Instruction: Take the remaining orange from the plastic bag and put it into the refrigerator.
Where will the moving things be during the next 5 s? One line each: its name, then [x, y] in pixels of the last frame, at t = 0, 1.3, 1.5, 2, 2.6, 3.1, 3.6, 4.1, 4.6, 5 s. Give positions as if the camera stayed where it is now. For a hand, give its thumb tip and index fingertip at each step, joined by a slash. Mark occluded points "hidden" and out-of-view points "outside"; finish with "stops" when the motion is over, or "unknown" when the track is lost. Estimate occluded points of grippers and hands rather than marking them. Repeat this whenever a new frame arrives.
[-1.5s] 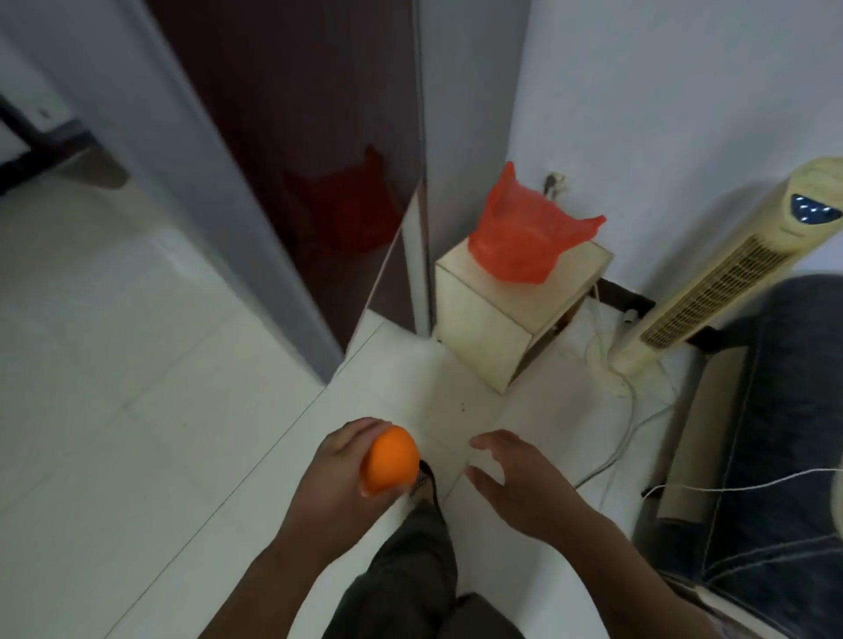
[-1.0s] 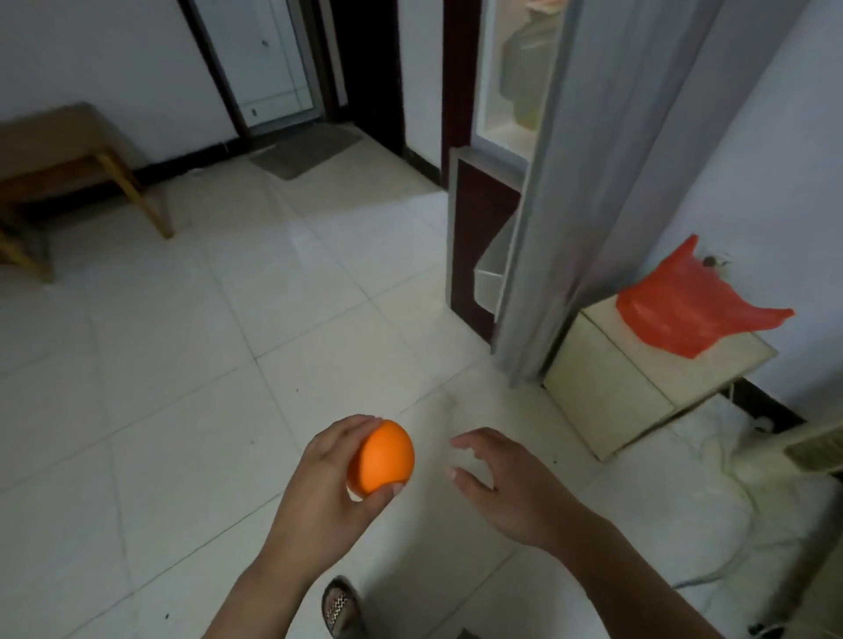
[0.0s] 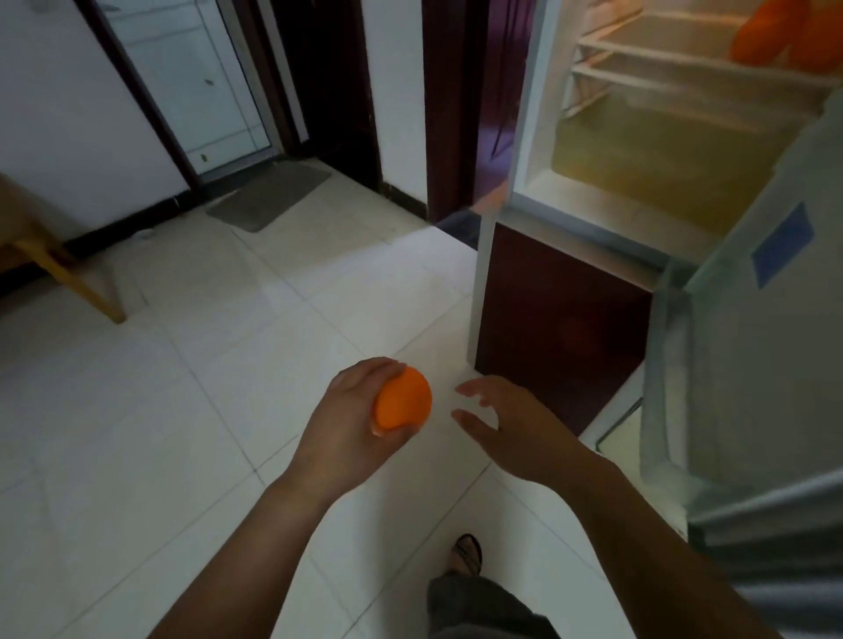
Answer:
orange: [402, 401] [549, 107] [578, 94] [642, 77] [679, 34] [689, 36] [712, 14] [711, 22] [722, 22] [724, 21]
left hand: [422, 429]/[404, 359] [547, 126]/[571, 85] [575, 113]/[601, 68] [639, 99]/[662, 55] [667, 64]/[704, 7] [675, 53]/[698, 25] [700, 38]/outside [703, 39]/[708, 7] [717, 38]/[718, 10] [709, 37]/[710, 10]
right hand: [452, 409]/[451, 381] [563, 132]/[577, 124] [594, 116]/[609, 109] [669, 93]/[681, 88] [685, 28]/[705, 23] [684, 40]/[721, 18] [712, 76]/[737, 55] [717, 86]/[741, 67] [708, 99]/[733, 77] [702, 104]/[724, 83]

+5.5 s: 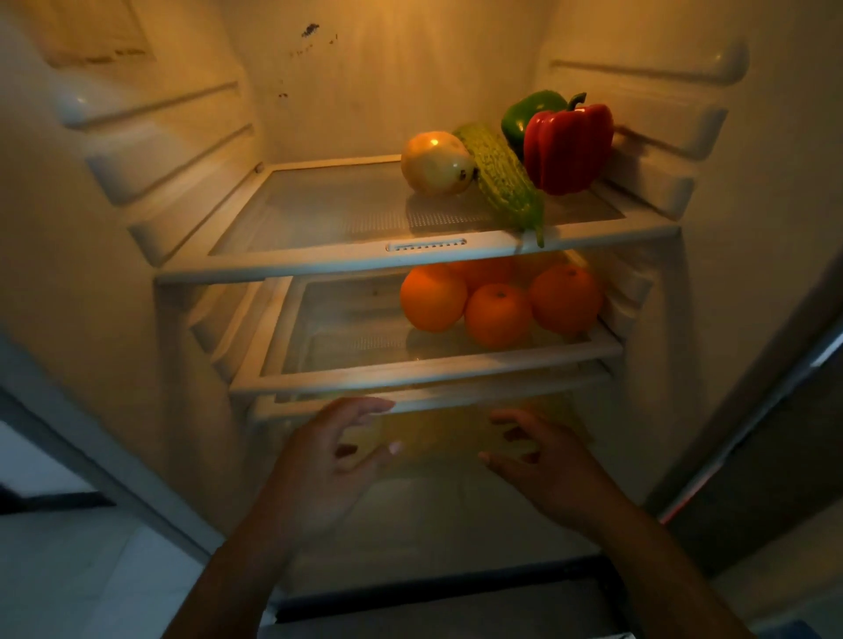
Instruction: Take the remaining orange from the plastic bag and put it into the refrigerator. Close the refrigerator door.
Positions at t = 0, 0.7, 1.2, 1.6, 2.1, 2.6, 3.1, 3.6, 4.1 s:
maroon upper refrigerator door: [797, 573] [797, 573] [797, 573] [797, 573] [797, 573] [797, 573] outside outside hidden
left hand: [403, 448]/[398, 407] outside/[381, 616] outside outside unknown
right hand: [480, 452]/[484, 415] outside/[483, 590] outside unknown

